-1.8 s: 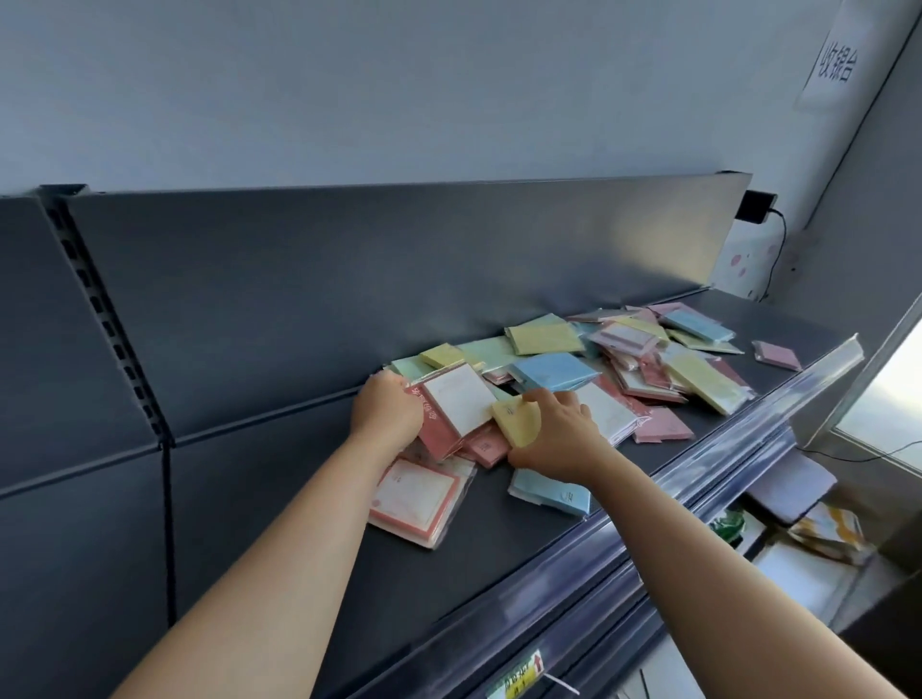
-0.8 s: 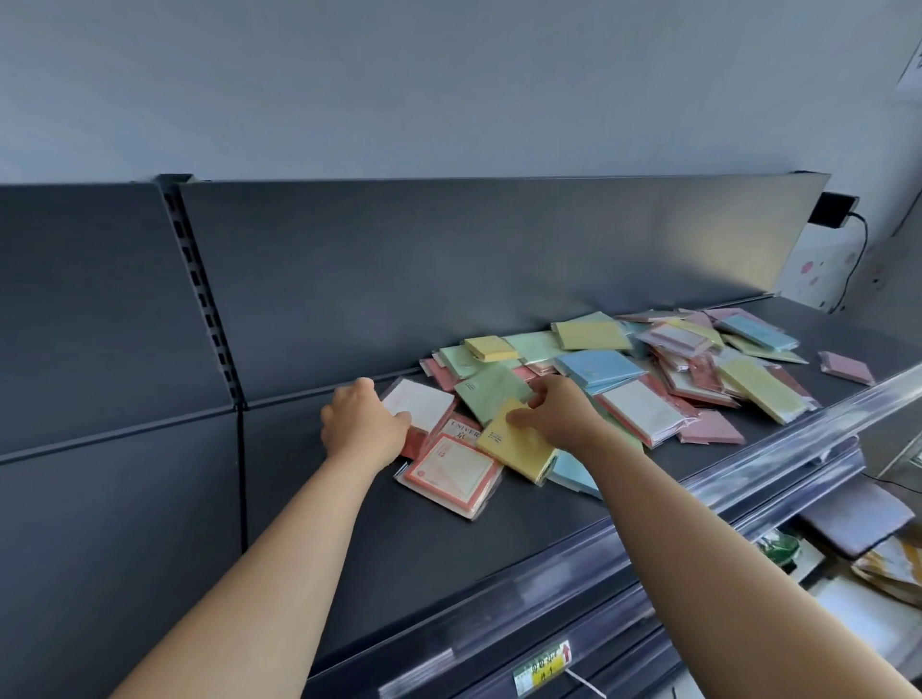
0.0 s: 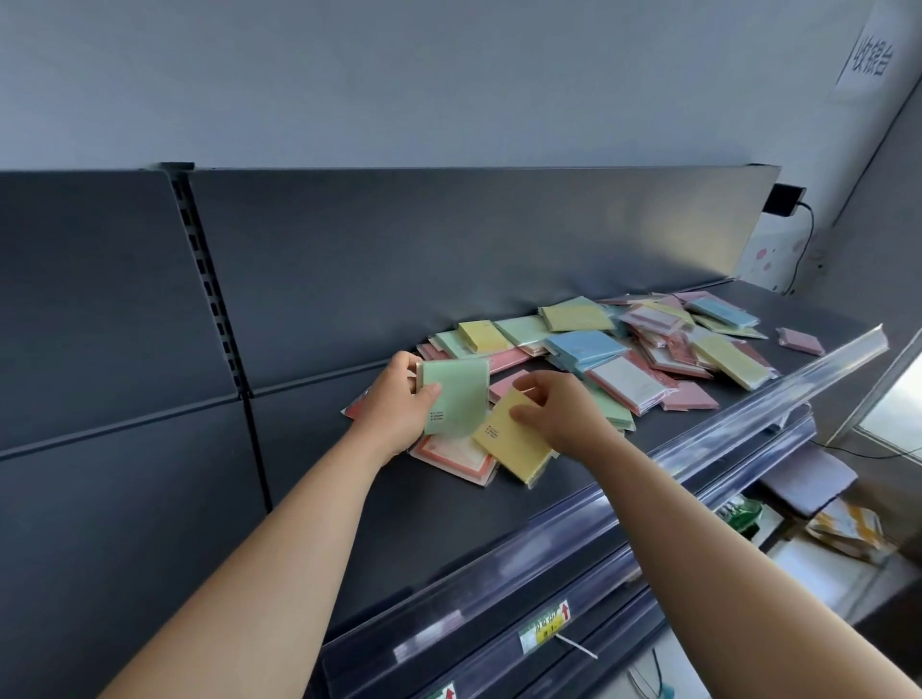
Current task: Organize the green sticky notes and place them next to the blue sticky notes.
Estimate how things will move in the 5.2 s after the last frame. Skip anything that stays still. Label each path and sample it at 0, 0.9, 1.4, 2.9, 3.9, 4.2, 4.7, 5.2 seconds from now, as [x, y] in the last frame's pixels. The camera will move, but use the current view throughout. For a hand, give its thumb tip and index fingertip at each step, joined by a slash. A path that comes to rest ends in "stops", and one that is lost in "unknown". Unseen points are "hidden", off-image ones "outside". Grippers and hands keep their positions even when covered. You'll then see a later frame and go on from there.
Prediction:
square yellow sticky note pad: [516, 435] [136, 516] outside hidden hidden hidden hidden hidden
square green sticky note pad: [454, 396] outside hidden outside stops
left hand: [434, 380]/[427, 371] outside unknown
right hand: [513, 406]/[511, 384] [184, 508]/[159, 463] outside unknown

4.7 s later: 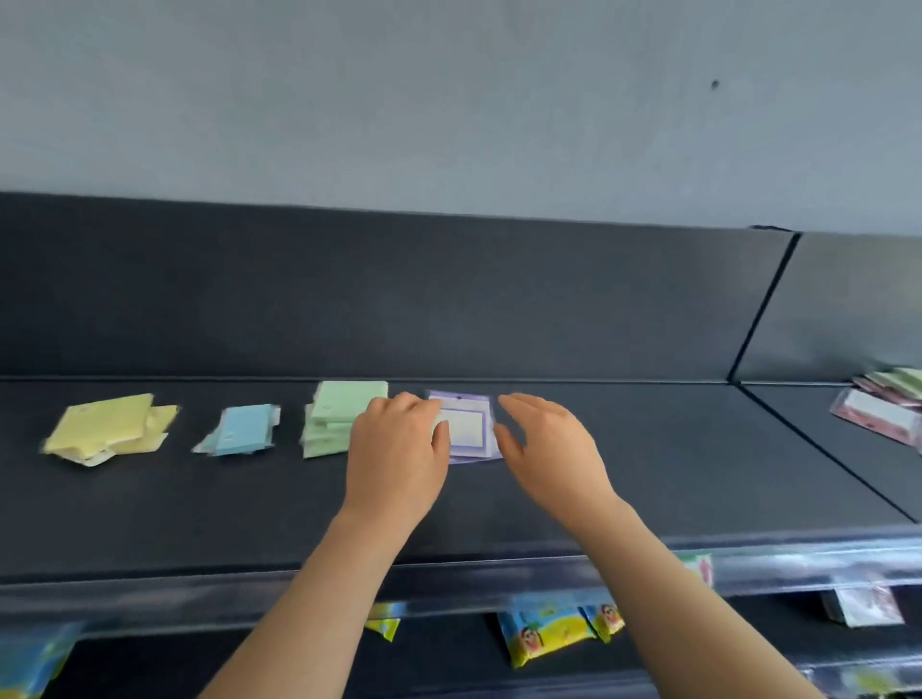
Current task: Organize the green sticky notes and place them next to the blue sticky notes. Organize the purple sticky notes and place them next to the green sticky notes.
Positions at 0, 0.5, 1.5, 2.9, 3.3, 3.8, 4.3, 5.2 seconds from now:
red packet with white notes: [877, 416] [877, 416] [877, 416] [869, 440] [783, 415] [611, 412] [551, 426] [557, 419]
packet of red-bordered notes: outside outside outside [885, 467] [810, 419] [649, 402] [623, 419] [627, 425]
left hand: [436, 426]/[434, 423] [727, 452]/[710, 426] [900, 407]/[857, 406] [882, 450]/[868, 431] [798, 423]/[782, 404] [615, 415]/[591, 394] [550, 429]/[530, 422] [590, 421]/[561, 401]
right hand: [505, 421]/[509, 419] [799, 477]/[794, 468] outside outside [868, 432]/[860, 408] [704, 407]/[703, 396] [669, 421]/[659, 406] [690, 428]/[675, 419]

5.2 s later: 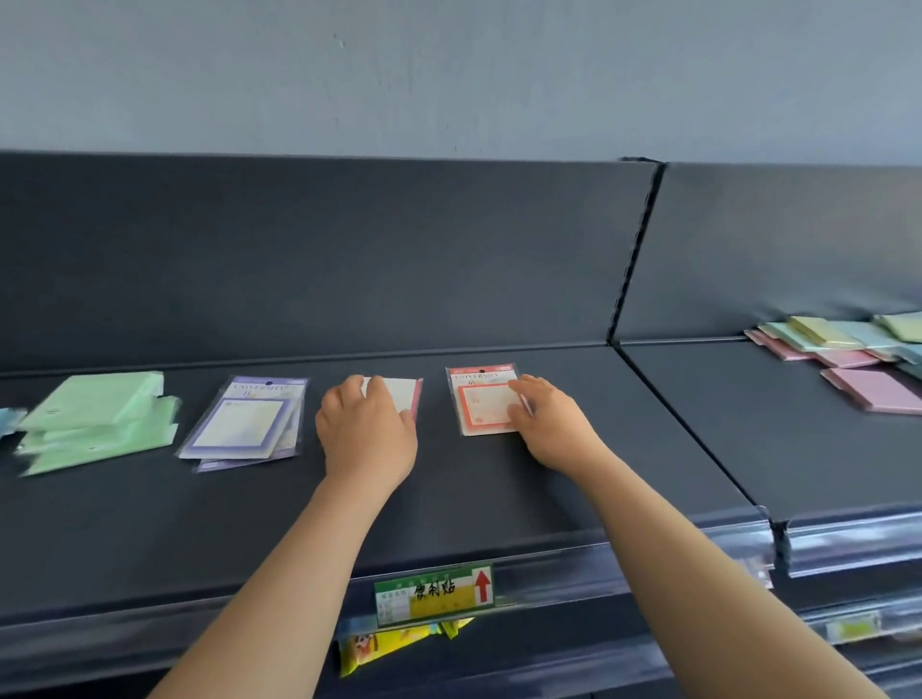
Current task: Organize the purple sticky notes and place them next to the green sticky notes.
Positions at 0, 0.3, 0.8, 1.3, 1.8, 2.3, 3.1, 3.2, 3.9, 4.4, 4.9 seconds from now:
large green sticky note pad: [820, 337] [820, 337] [820, 337] [820, 337] [820, 337] [820, 337] [820, 337] [820, 337] [765, 336] [758, 325] [690, 353]
small yellow sticky note pad: [823, 331] [823, 331] [823, 331] [823, 331] [823, 331] [823, 331] [823, 331] [823, 331] [796, 333] [786, 331] [717, 354]
pink sticky note pad: [846, 357] [846, 357] [846, 357] [846, 357] [856, 355] [832, 370] [839, 374] [845, 376] [856, 369] stops
light pink sticky note pad: [775, 344] [775, 344] [775, 344] [775, 344] [776, 349] [795, 345] stops
left hand: [398, 405]/[373, 381] [546, 373]/[534, 358] [826, 391]/[796, 378] [839, 359]/[808, 349] [830, 357]/[826, 358] [818, 390]/[773, 344] [779, 389]/[775, 372] [783, 386]/[775, 379] [777, 340]/[735, 339] [762, 347]/[725, 330] [665, 362]/[658, 349]
right hand: [519, 406]/[512, 394] [622, 389]/[615, 359] [921, 425]/[904, 392] outside [888, 367]/[857, 368] [868, 378]/[835, 369] [856, 401]/[825, 384] [853, 404]/[822, 385] [829, 368]/[804, 353] [777, 334]/[777, 335] [705, 364]/[692, 355]

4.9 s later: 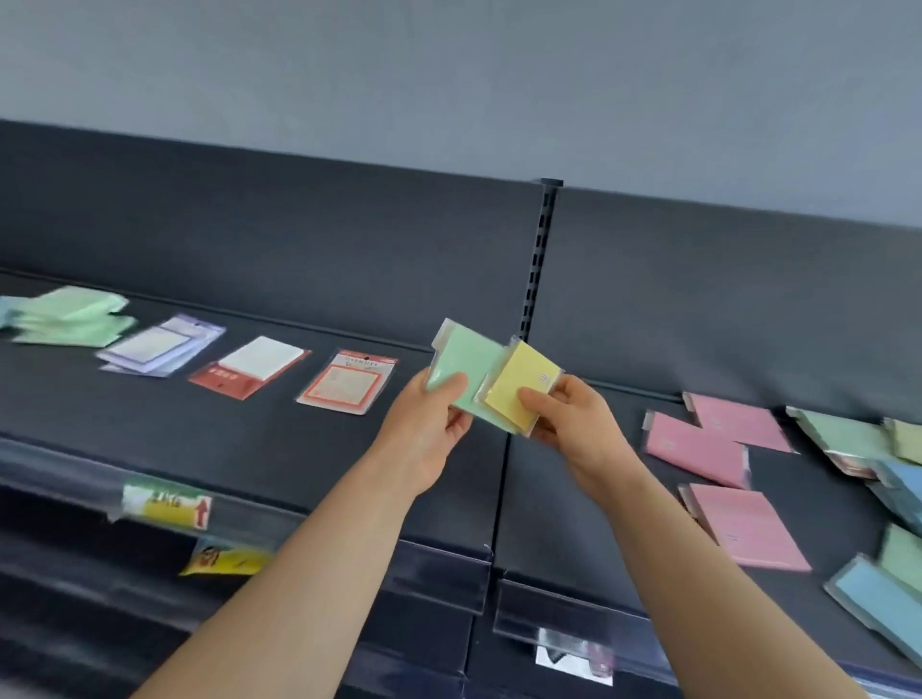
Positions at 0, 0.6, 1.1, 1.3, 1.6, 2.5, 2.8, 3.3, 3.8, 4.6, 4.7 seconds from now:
large green sticky note pad: [470, 372] [144, 341] outside outside [36, 284] [81, 301] stops
small yellow sticky note pad: [521, 385] [218, 351] [36, 320] [49, 285] [83, 268] outside outside outside outside stops
left hand: [465, 379]/[467, 365] [163, 361]/[173, 335] outside outside [12, 288]/[5, 284] outside outside outside outside/[7, 298] [278, 360]/[298, 363] [315, 359]/[329, 366]
right hand: [522, 395]/[522, 385] [253, 356]/[251, 356] [84, 326]/[84, 333] [86, 291]/[89, 300] [108, 272]/[110, 278] outside outside outside [48, 301]/[75, 312] [349, 400]/[378, 403] [382, 396]/[410, 397]

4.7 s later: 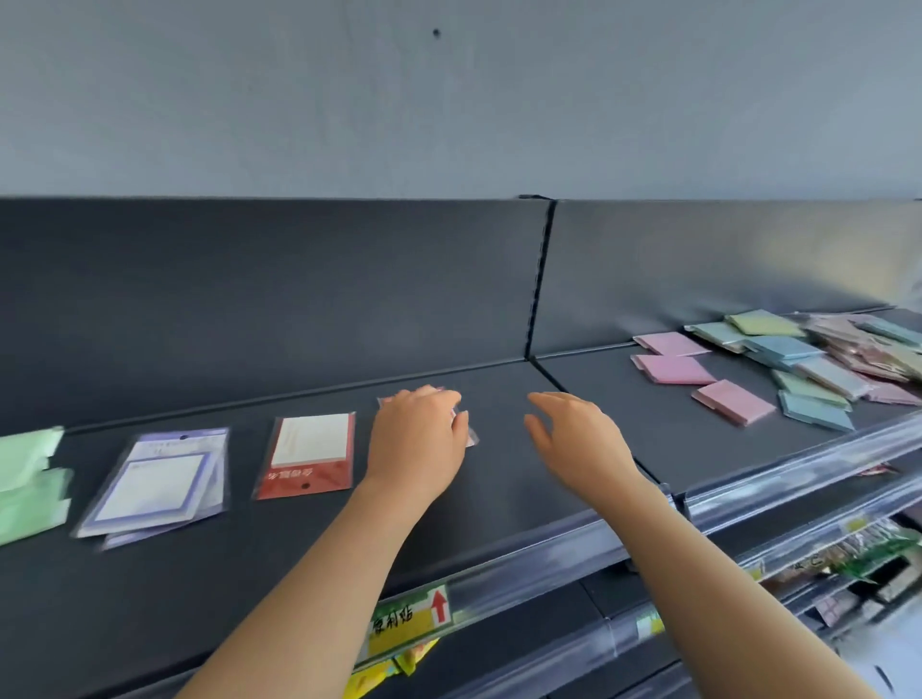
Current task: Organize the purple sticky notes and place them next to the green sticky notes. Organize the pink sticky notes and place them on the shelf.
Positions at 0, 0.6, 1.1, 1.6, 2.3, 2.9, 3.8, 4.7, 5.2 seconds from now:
pink sticky note pad: [674, 369] [674, 369] [659, 372] [660, 377] [587, 376] [419, 415] [469, 399] [504, 409] [498, 409]
pink sticky note pad: [735, 402] [735, 402] [735, 402] [749, 403] [630, 368] [457, 399] [517, 386] [536, 397] [534, 398]
left hand: [457, 402]/[453, 407] [583, 367]/[572, 371] [647, 369]/[619, 352] [659, 395]/[631, 369] [579, 377]/[571, 363] [444, 416]/[404, 400] [459, 409]/[445, 388] [503, 399]/[487, 391] [635, 360]/[619, 346]
right hand: [535, 410]/[539, 404] [662, 375]/[661, 383] [687, 379]/[669, 377] [711, 411]/[722, 388] [625, 363]/[614, 350] [452, 382]/[449, 368] [519, 389]/[519, 368] [550, 384]/[544, 380] [675, 372]/[672, 355]

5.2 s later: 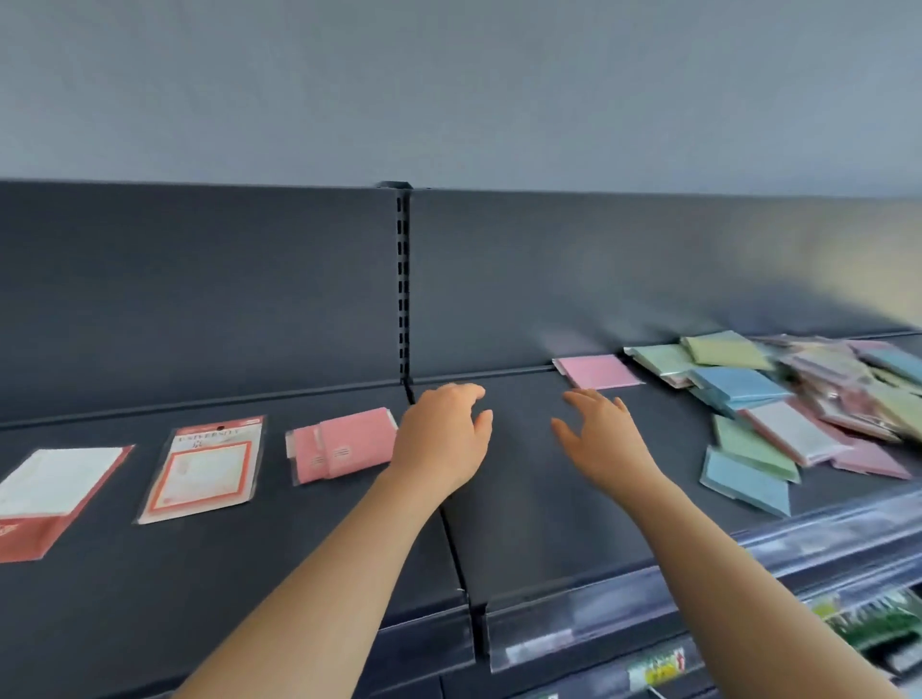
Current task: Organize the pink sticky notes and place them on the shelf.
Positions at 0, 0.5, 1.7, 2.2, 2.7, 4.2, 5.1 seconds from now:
blue sticky note pad: [746, 481] [746, 481] [605, 417] [418, 430] outside outside outside
square green sticky note pad: [755, 448] [755, 448] [638, 399] [472, 400] [129, 464] outside outside
left hand: [486, 402]/[480, 379] [660, 449]/[636, 423] [560, 427]/[546, 397] [370, 423]/[366, 416] outside outside outside
right hand: [555, 415]/[565, 391] [741, 464]/[730, 472] [624, 411]/[622, 364] [472, 405]/[469, 365] [188, 455]/[183, 415] outside outside

